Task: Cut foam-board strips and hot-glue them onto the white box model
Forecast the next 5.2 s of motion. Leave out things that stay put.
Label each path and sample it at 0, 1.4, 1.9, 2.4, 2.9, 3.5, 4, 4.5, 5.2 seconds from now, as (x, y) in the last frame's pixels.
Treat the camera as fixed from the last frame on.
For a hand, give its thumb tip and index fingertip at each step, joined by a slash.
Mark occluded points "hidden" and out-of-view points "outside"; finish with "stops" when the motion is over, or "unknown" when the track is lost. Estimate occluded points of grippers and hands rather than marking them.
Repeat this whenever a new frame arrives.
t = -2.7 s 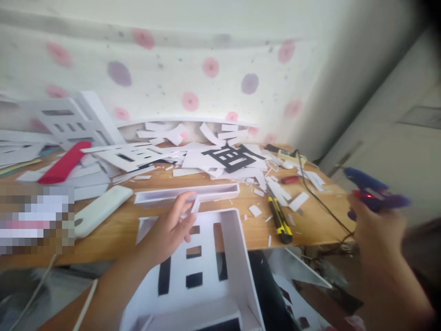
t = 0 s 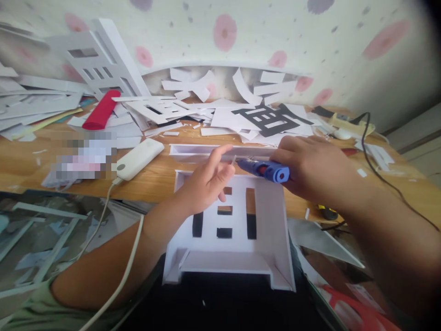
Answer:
blue hot glue gun: (267, 171) (264, 169) (268, 181) (296, 168) (290, 207) (251, 209) (251, 207) (249, 207) (255, 210)
right hand: (274, 167)/(275, 166) (274, 167)/(271, 165) (271, 175)/(273, 175) (287, 174)/(288, 173) (283, 201)/(284, 196) (264, 191)/(270, 202) (273, 186)/(275, 200) (264, 194)/(269, 206) (269, 196)/(272, 204)

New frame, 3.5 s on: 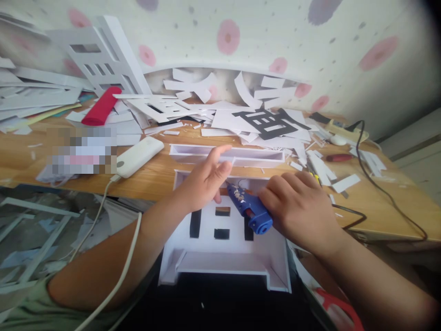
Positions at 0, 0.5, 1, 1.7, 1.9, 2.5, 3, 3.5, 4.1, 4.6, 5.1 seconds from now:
blue hot glue gun: (251, 209) (251, 206) (248, 207) (254, 209) (250, 207) (264, 209) (249, 207) (245, 203) (244, 200) (250, 197) (254, 197)
left hand: (227, 160)/(231, 148) (229, 160)/(232, 149) (226, 160)/(231, 149) (226, 161)/(231, 148) (226, 160)/(231, 148) (230, 158)/(230, 148) (229, 155)/(230, 147) (231, 151)/(231, 147) (244, 160)/(235, 156) (242, 156)/(235, 161) (241, 155)/(235, 163)
right hand: (263, 192)/(269, 203) (272, 187)/(274, 200) (263, 195)/(268, 207) (268, 197)/(270, 205) (262, 195)/(266, 203) (268, 198)/(274, 200) (260, 197)/(265, 206) (261, 192)/(263, 203) (260, 188)/(261, 199) (265, 187)/(266, 195) (266, 189)/(267, 195)

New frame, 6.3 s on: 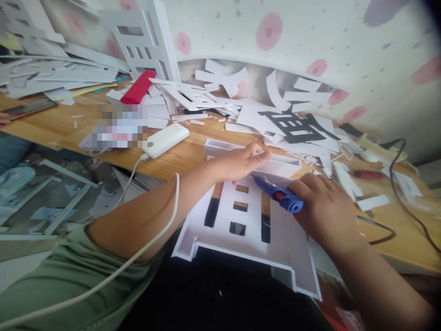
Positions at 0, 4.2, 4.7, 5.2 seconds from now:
white foam-board box model: (242, 212) (263, 182) (264, 184) (266, 191)
blue hot glue gun: (281, 195) hidden outside outside
left hand: (274, 152)/(261, 158) (210, 189)/(199, 161) (212, 194)/(201, 162) (214, 216)/(199, 172)

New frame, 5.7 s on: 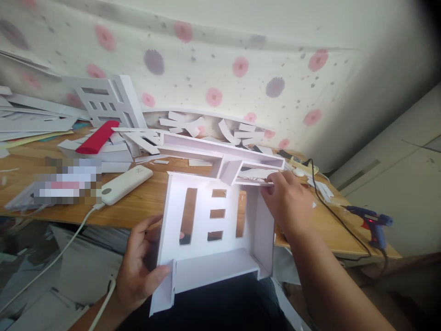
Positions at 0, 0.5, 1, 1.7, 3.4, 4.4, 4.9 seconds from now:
white foam-board box model: (216, 222) (217, 226) (220, 219) (224, 225) (209, 204) (192, 211) (183, 215)
left hand: (172, 259)/(160, 218) (161, 260)/(155, 218) (174, 264)/(158, 221) (175, 276)/(164, 225) (164, 223)/(158, 204) unknown
right hand: (272, 184)/(270, 184) (297, 190)/(295, 185) (236, 203)/(236, 197) (205, 216)/(197, 216) (332, 245)/(333, 239) (221, 211)/(222, 194) (250, 207)/(246, 195)

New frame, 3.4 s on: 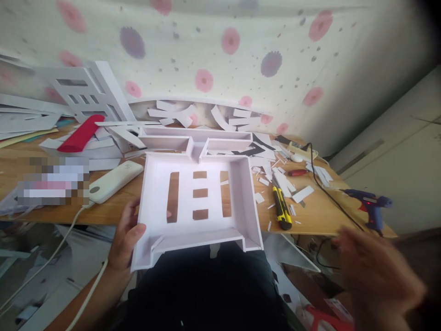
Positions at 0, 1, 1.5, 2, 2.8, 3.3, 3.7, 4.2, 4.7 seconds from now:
white foam-board box model: (200, 198) (183, 207) (175, 211) (198, 217) (211, 216) (211, 214) (212, 214) stops
right hand: (326, 233)/(328, 226) (215, 203)/(216, 186) (245, 197)/(242, 185) (251, 204)/(246, 194) (254, 203)/(250, 199) (234, 183)/(227, 175) (226, 182)/(218, 181) stops

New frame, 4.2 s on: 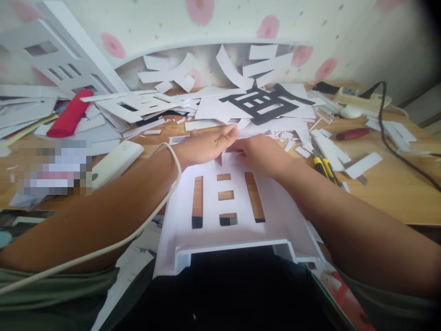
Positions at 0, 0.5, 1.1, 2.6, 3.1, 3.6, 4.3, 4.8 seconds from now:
thin white cigarette: hidden hidden hidden hidden hidden hidden (167, 113) (171, 123)
right hand: (243, 156)/(231, 156) (243, 156)/(234, 158) (237, 156)/(229, 158) (334, 213)/(329, 210) (314, 211)/(307, 206) (281, 196)/(286, 168) (284, 170)/(276, 155) unknown

